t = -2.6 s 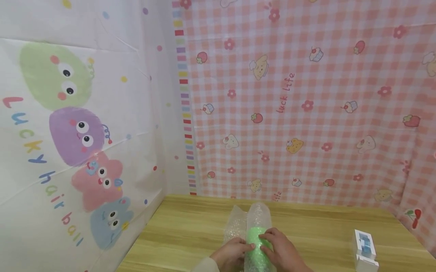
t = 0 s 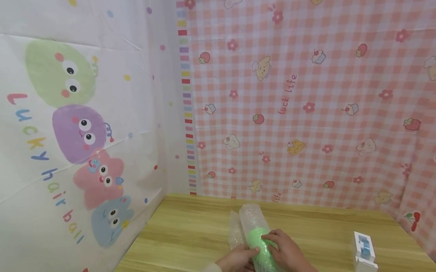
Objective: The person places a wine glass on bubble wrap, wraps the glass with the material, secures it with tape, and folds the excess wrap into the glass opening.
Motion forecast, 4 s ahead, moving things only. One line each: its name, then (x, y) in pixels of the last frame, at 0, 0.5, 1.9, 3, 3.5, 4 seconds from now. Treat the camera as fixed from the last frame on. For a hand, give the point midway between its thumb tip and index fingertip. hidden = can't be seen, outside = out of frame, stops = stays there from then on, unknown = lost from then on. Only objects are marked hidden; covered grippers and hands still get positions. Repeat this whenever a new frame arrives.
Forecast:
left hand: (257, 245) (255, 242) (252, 238) (249, 238) stops

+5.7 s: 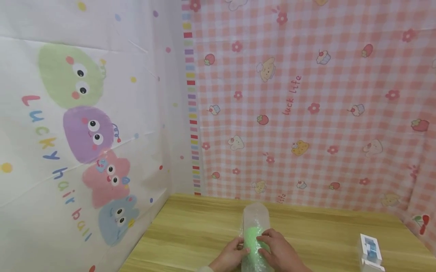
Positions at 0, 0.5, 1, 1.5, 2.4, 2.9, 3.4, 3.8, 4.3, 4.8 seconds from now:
green wine glass: (254, 245) (256, 245) (257, 245) (260, 245) (261, 244) (262, 245) (265, 245) (266, 246) (269, 245) (273, 246)
clear bubble wrap sheet: (256, 239) (258, 240) (259, 240) (261, 239) (262, 239) (262, 240) (266, 240) (266, 240) (268, 240) (272, 241)
left hand: (247, 239) (246, 239) (250, 243) (254, 241) (255, 236) (257, 238) (256, 233) (257, 235) (263, 235) (269, 235)
right hand: (254, 240) (258, 241) (260, 242) (262, 240) (265, 241) (266, 239) (268, 241) (270, 241) (273, 243) (275, 240)

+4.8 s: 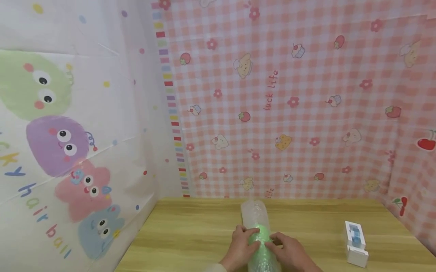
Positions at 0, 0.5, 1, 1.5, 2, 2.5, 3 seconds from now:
right hand: (263, 236) (260, 237) (263, 239) (265, 240) (263, 238) (265, 239) (267, 248)

